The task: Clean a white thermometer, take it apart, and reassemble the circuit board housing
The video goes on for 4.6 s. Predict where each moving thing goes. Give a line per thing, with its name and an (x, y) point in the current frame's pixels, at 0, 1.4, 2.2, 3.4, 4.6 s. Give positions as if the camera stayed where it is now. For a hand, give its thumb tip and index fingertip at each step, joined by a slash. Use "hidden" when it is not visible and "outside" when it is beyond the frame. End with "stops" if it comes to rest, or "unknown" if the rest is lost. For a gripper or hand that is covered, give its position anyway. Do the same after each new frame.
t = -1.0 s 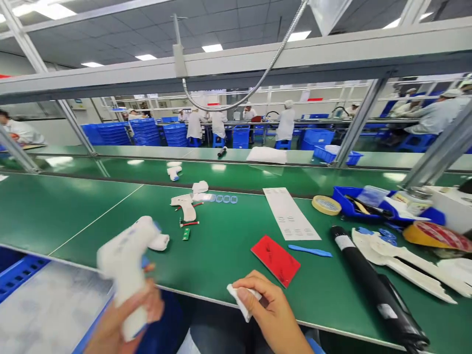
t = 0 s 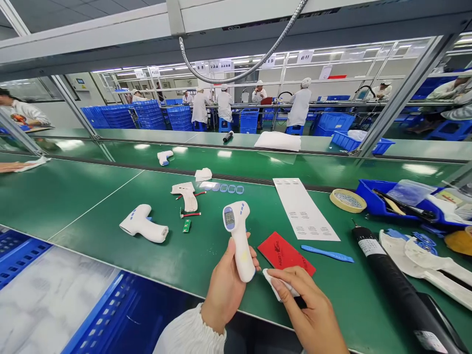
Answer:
white cleaning cloth: (277, 283) (261, 315) hidden (264, 300) (271, 298)
small piece of masking tape: (244, 258) (243, 265) hidden (251, 249) (257, 262)
right hand: (276, 281)/(267, 274) (253, 264)/(249, 274) (242, 264)/(239, 272) (255, 267)/(254, 257) (261, 284)/(261, 267)

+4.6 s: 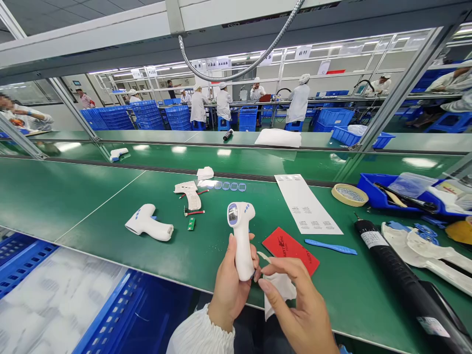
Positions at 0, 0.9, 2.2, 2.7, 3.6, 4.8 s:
red rectangular sheet: (291, 251) (281, 246) (259, 272) (258, 257) (261, 260) (257, 248)
small piece of masking tape: (263, 257) (228, 296) (235, 299) (240, 298) (242, 299) (239, 295)
right hand: (268, 277)/(268, 261) (276, 247)/(285, 230) (252, 276)/(238, 260) (255, 274)/(241, 259) (254, 271)/(241, 257) (256, 269)/(240, 253)

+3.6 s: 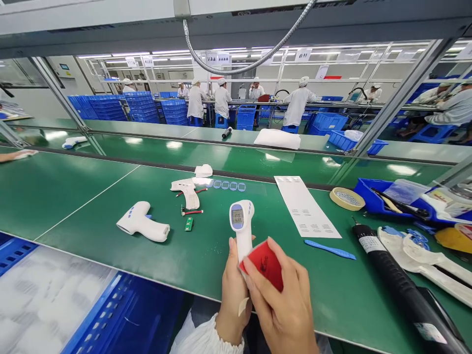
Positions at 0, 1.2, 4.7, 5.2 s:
white infrared thermometer: (243, 231) (241, 230) hidden (241, 241)
red rectangular sheet: (264, 265) (261, 252) hidden (324, 252)
small piece of masking tape: (243, 306) (239, 301) hidden (233, 307)

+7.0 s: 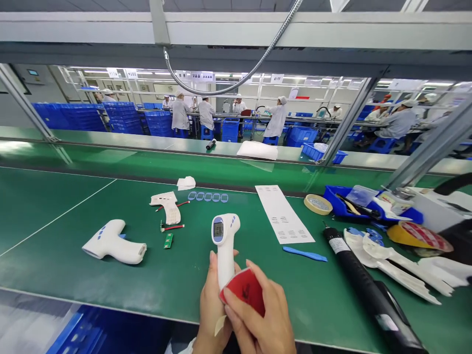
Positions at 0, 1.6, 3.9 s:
red rectangular sheet: (246, 291) (312, 281) (372, 194)
left hand: (216, 249)/(234, 250) (210, 247)/(233, 250) (234, 259)/(233, 252)
right hand: (238, 290)/(224, 279) (221, 322)/(220, 328) (343, 198)/(348, 186)

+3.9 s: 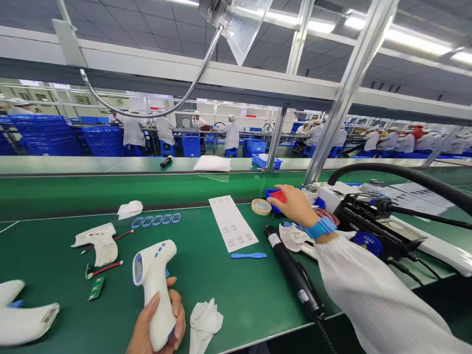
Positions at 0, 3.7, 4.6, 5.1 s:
white infrared thermometer: (156, 285) (173, 293) stops
black electric screwdriver: (293, 270) hidden (233, 234) (230, 235)
left hand: (169, 287)/(173, 279) (208, 340)/(206, 295) (208, 328)/(206, 293) (207, 326)/(206, 292)

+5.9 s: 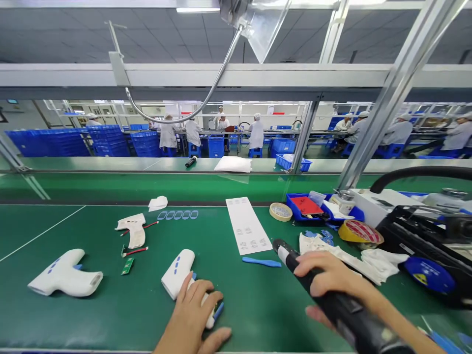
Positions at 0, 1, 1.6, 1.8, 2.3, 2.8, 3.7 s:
white infrared thermometer: (186, 281) hidden (183, 283) (176, 292) (176, 286) (176, 274) (177, 271)
black electric screwdriver: (336, 300) (310, 276) (298, 261) stops
blue plastic pry tool: (262, 262) (262, 262) (261, 260) (250, 260) (231, 300) (218, 282) hidden
right hand: (310, 298)/(313, 293) (343, 285)/(326, 276) (277, 262)/(268, 257) (258, 261)/(258, 265) (227, 295)/(230, 303) (206, 279)/(215, 287) (210, 268)/(214, 282)

